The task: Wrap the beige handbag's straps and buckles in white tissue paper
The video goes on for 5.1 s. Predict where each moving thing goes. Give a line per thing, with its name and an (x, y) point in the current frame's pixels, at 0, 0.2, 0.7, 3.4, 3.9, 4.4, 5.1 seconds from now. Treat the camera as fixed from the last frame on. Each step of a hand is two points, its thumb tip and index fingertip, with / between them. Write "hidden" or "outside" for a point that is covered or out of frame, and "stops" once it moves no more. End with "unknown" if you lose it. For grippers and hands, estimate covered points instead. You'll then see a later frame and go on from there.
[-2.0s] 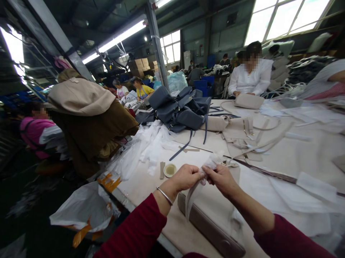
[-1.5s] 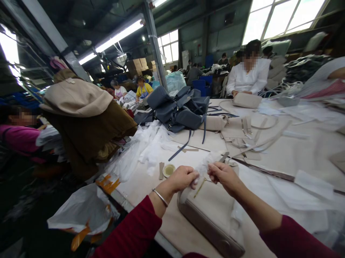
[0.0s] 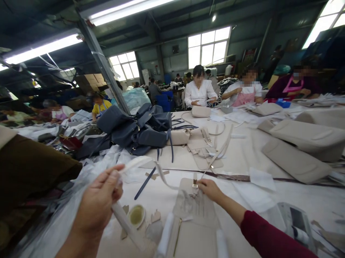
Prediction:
long white tissue sleeve: (137, 163) (171, 181) stops
long white tissue sleeve: hidden hidden hidden (101, 204) (79, 212) outside outside
left hand: (122, 170)/(124, 165) (161, 200)/(162, 199) (196, 200)/(200, 192) (106, 234)/(106, 231) outside/(49, 255) outside outside
right hand: (199, 186)/(198, 189) (202, 170)/(202, 173) (203, 164)/(204, 165) unknown

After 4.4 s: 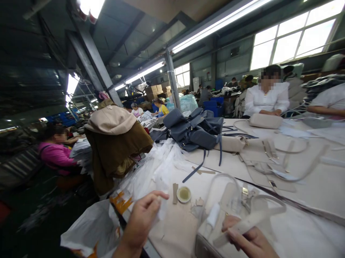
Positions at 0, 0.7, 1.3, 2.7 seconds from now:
long white tissue sleeve: (161, 197) (220, 254) (217, 234) (225, 234)
left hand: (159, 199)/(163, 201) (233, 239)/outside (223, 235)/(225, 240) (227, 234)/(233, 239)
right hand: (231, 235)/(225, 242) outside (257, 238)/(246, 238) (262, 237)/(250, 234)

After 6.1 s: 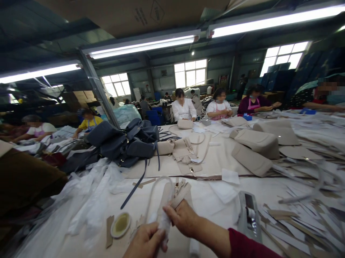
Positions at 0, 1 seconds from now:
right hand: (168, 200)/(173, 213) (169, 200)/(172, 221)

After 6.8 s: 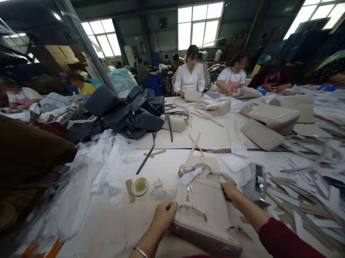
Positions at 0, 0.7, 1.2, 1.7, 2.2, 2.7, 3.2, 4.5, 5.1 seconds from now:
small white tissue sheet: (239, 149) (239, 149) (239, 149) (235, 148) (195, 194) (184, 184) (190, 198) (193, 189) (194, 186)
left hand: (177, 203)/(176, 213) (185, 213)/(184, 213) (196, 191)/(194, 193) unknown
right hand: (219, 183)/(217, 186) (185, 211)/(182, 203) (226, 169)/(222, 167) (242, 146)/(239, 147) (195, 187)/(190, 188) (190, 189)/(192, 188) (190, 185)/(191, 187) (194, 188)/(195, 191) (271, 197)/(269, 200)

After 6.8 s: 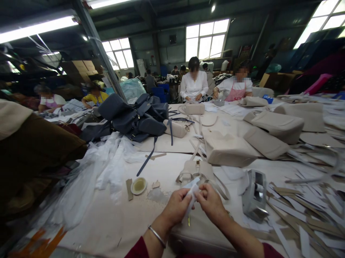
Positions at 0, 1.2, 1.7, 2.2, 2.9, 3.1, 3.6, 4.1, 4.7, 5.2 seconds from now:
beige handbag: (199, 216) (199, 216) (199, 216) (199, 216) (199, 216) (199, 216) (199, 216) (199, 216) (202, 216) (190, 208)
small white tissue sheet: (192, 197) (186, 205) (186, 198) (189, 193) (193, 198) (194, 201) (192, 201) (188, 201) (185, 194) (172, 188)
piece of clear tape: hidden hidden hidden hidden (230, 215) (191, 213) (187, 210) hidden hidden hidden
left hand: (194, 194)/(197, 197) (184, 211)/(188, 218) (183, 208)/(184, 217) (186, 205)/(186, 207) (185, 211)/(187, 212) (186, 212)/(188, 215) (184, 213)/(186, 211) (185, 211)/(189, 214) (182, 198)/(183, 210) (175, 193)/(171, 201)
right hand: (195, 192)/(199, 191) (184, 209)/(183, 210) (186, 201)/(185, 202) (265, 200)/(265, 204) (233, 218)/(238, 229) (193, 211)/(198, 225) (189, 211)/(190, 221) (187, 209)/(189, 211) (213, 203)/(211, 206) (215, 213)/(216, 215)

